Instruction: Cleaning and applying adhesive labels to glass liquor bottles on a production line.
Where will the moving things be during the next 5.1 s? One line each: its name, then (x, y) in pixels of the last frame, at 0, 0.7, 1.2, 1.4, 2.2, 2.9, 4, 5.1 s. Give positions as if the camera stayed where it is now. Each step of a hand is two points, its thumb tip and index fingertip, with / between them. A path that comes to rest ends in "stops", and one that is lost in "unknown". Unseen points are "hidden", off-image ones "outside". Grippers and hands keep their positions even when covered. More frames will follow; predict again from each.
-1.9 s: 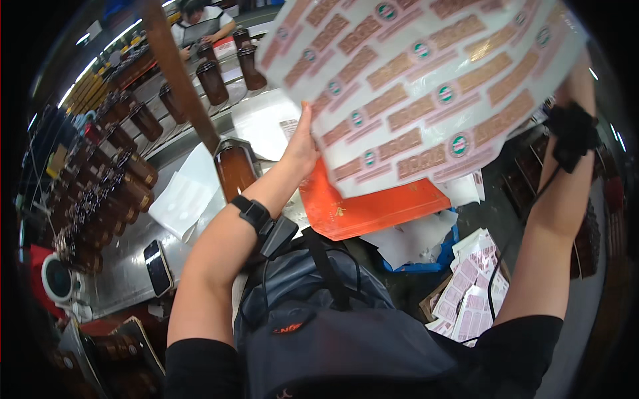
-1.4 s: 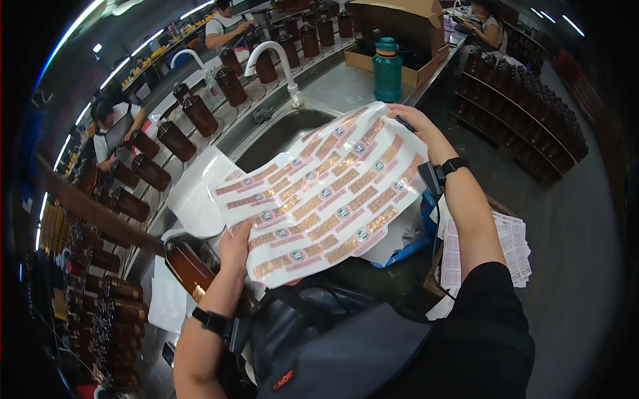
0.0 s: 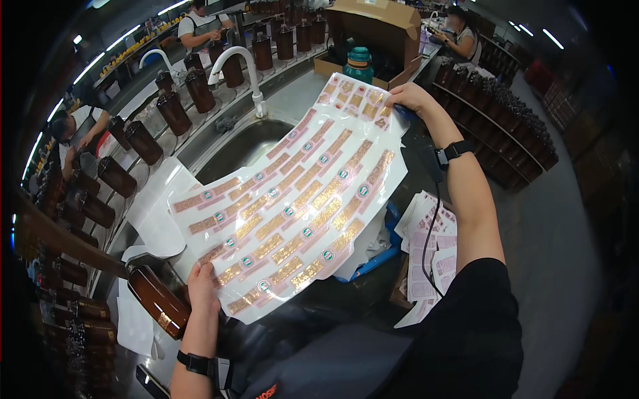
large sheet of gold strip labels: (290, 214) (282, 224) stops
sheet of gold character labels: (354, 104) (391, 91) (237, 151) (185, 195) (123, 197) (116, 199) (122, 264) (114, 271)
glossy white folded decal sheet: (136, 319) (136, 319) (136, 319) (136, 319) (136, 319) (136, 319) (111, 397) (150, 250)
dark blue scraper: (401, 110) (451, 64) (361, 36) (295, 42) (134, 113) (114, 129) (115, 205) (276, 281)
left hand: (209, 263)/(211, 255) (210, 265)/(206, 254) (232, 266)/(205, 236) (212, 262)/(216, 239) (125, 354)/(120, 337) (131, 357)/(128, 349) unknown
right hand: (387, 106)/(385, 104) (428, 49)/(430, 51) (317, 33)/(321, 42) (253, 52)/(263, 59) (120, 133)/(125, 134) (102, 144)/(106, 145) (112, 209)/(112, 203) (233, 257)/(236, 258)

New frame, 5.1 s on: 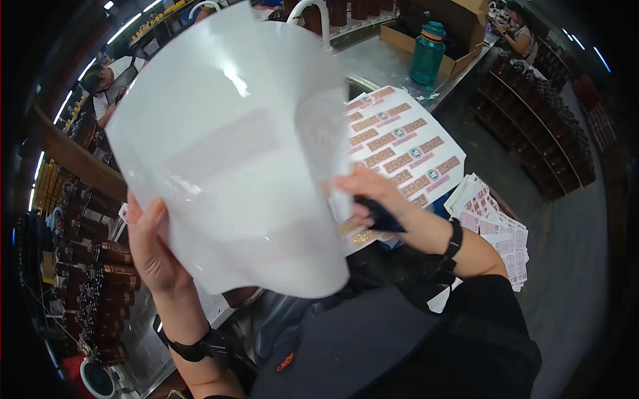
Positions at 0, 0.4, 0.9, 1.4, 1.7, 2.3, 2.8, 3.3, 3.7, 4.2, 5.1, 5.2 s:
large sheet of gold strip labels: (399, 145) (399, 145) (399, 145) (399, 145) (399, 145) (333, 182) (323, 174) (314, 158) stops
glossy white folded decal sheet: (235, 160) (317, 86) (370, 185) (357, 185) (353, 188) (359, 179) (359, 179) (360, 172) (360, 172) (365, 172) (324, 201) (322, 202)
dark blue scraper: (379, 214) (476, 112) (454, 183) (427, 198) (412, 196) (463, 206) (483, 184) (410, 203) (414, 193) (415, 193) (353, 217) (341, 221)
left hand: (152, 204)/(150, 160) (196, 93)/(200, 77) (313, 206)/(305, 187) (306, 271)/(302, 229) (324, 279)/(317, 219) (303, 258)/(298, 239) (322, 271)/(310, 236) (325, 272)/(314, 234) (343, 260)/(332, 213) (343, 258)/(331, 215) (240, 257)/(257, 238) (250, 287)/(252, 255)
right hand: (338, 181)/(333, 187) (456, 58)/(449, 53) (431, 160)/(430, 151) (397, 179)/(403, 168) (380, 178)/(388, 171) (455, 171)/(451, 184) (460, 154)/(467, 164) (383, 181)/(395, 166) (387, 177)/(394, 171) (390, 182)/(394, 176) (291, 244)/(289, 244) (298, 203)/(303, 220)

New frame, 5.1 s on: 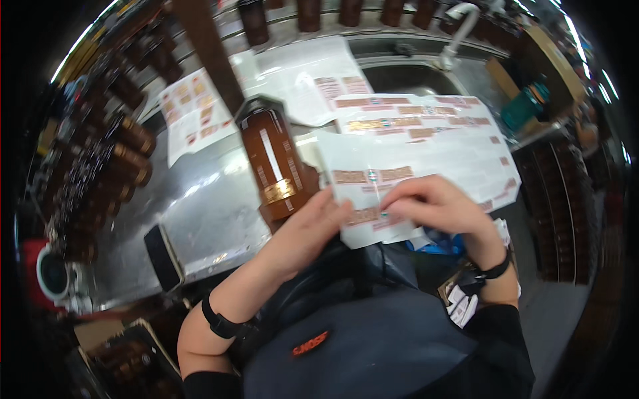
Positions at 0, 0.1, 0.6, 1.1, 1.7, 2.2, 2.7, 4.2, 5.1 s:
brown glass liquor bottle: (275, 162) (275, 162) (275, 162) (275, 161) (268, 168) (251, 170) (255, 173) (266, 160) (270, 168)
dark blue scraper: (454, 211) (450, 210) (418, 176) (390, 169) (506, 191) (515, 161) (492, 129) (369, 128) (303, 141)
single gold character decal: hidden hidden hidden hidden hidden (504, 141) hidden (316, 125) (276, 145)
left hand: (339, 199)/(350, 185) (335, 238)/(337, 201) (282, 214)/(247, 167) (294, 221)/(251, 164) (275, 220)/(241, 173) (255, 216)/(227, 176) (260, 223)/(227, 181) (305, 212)/(241, 151) (285, 162)/(247, 136)
right hand: (396, 209)/(386, 208) (418, 173)/(406, 190) (389, 148)/(384, 167) (355, 144)/(354, 158) (498, 165)/(492, 169) (510, 140)/(510, 151) (483, 115)/(487, 121) (332, 109)/(325, 103) (269, 130)/(267, 117)

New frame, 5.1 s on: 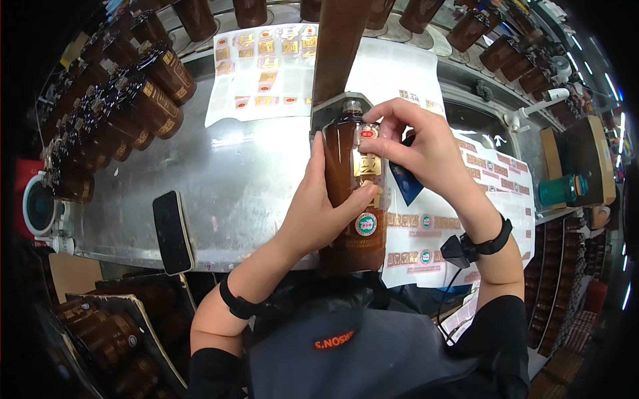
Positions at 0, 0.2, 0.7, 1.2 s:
dark blue scraper: (404, 180) (415, 180) (405, 229) (401, 232)
left hand: (375, 192)/(327, 133) (369, 189)/(326, 135) (361, 134)/(339, 119) (354, 132)/(339, 119)
right hand: (370, 147)/(372, 130) (385, 135)/(388, 112) (370, 195)/(379, 136) (365, 197)/(380, 137)

